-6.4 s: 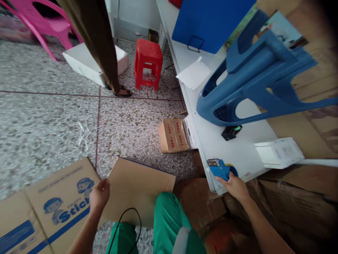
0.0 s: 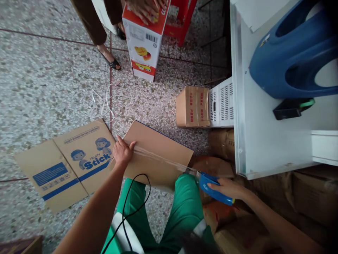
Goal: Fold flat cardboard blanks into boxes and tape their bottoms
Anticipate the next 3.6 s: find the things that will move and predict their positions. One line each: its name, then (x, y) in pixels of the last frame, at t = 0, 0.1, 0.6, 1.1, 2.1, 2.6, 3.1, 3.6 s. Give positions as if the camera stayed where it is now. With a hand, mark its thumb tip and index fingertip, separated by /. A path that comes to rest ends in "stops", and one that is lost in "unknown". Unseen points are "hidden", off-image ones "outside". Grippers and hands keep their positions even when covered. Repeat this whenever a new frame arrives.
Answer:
brown cardboard box: (156, 157) (158, 157) (161, 158) (161, 157) (163, 158) (165, 159) (170, 162) (164, 163)
blue tape dispenser: (212, 187) (210, 186) (200, 187) hidden hidden (208, 204) (286, 174) (267, 155)
left hand: (135, 142)/(117, 136) (135, 142)/(117, 136) (138, 143)/(121, 137) (175, 169)/(182, 162) (182, 180)/(185, 169) (189, 175)/(188, 169) (176, 167)/(174, 159) (167, 174)/(167, 163)
right hand: (209, 185)/(217, 193) (207, 183)/(215, 191) (195, 181)/(200, 185) unknown

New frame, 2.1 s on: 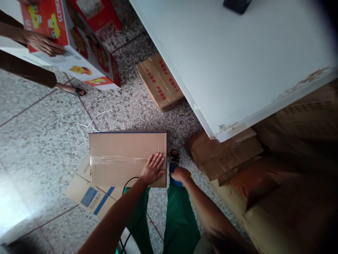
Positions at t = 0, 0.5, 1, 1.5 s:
blue tape dispenser: hidden (198, 189) (275, 107) (243, 90)
left hand: (163, 171)/(163, 159) (167, 164)/(168, 156) (137, 164)/(137, 156) (137, 173)/(134, 162)

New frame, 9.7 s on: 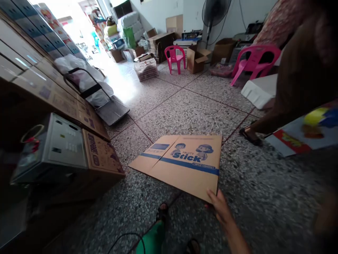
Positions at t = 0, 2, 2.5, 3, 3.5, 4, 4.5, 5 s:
cardboard box with blue Stick print: (182, 161) (246, 239) (254, 247) (257, 253) (242, 238) (221, 228) (224, 228) (226, 227)
right hand: (206, 189)/(209, 187) (291, 199)/(286, 194) (304, 218)/(299, 208) outside outside (240, 239)/(251, 229) (290, 227)/(316, 220) (265, 231)/(290, 238)

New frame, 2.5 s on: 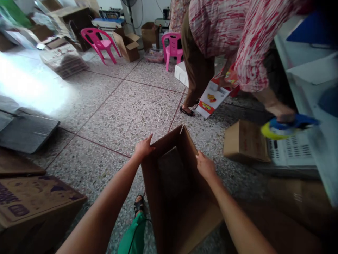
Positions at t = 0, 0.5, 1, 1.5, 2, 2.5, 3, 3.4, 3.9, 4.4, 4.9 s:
cardboard box with blue Stick print: (180, 190) (182, 193) (177, 189) (170, 190) stops
left hand: (155, 149)/(151, 137) (148, 153)/(150, 144) (150, 197)/(153, 180) (152, 184)/(157, 174) (150, 183)/(157, 172) (149, 182)/(156, 172) (151, 172)/(158, 163) (154, 178)/(161, 167) (160, 166)/(165, 159) (160, 172)/(166, 167) (155, 176)/(165, 169)
right hand: (199, 157)/(199, 152) (214, 220)/(209, 224) (207, 191)/(214, 182) (182, 189)/(187, 178) (194, 166)/(201, 156) (189, 175)/(199, 171) (186, 185)/(188, 177) (170, 178)/(182, 173) (162, 174)/(181, 172) (162, 174)/(175, 174) (167, 232)/(168, 211)

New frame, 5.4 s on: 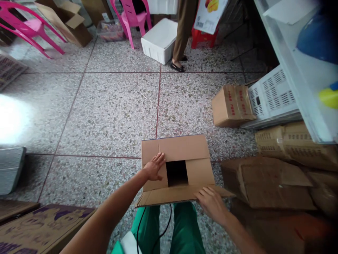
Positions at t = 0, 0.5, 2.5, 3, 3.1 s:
cardboard box with blue Stick print: (178, 171) (178, 162) stops
left hand: (163, 181)/(165, 159) (163, 172)/(166, 158) (155, 160)/(140, 157) (154, 163)/(140, 164) (154, 163)/(140, 164)
right hand: (199, 196)/(196, 197) (189, 173)/(193, 169) unknown

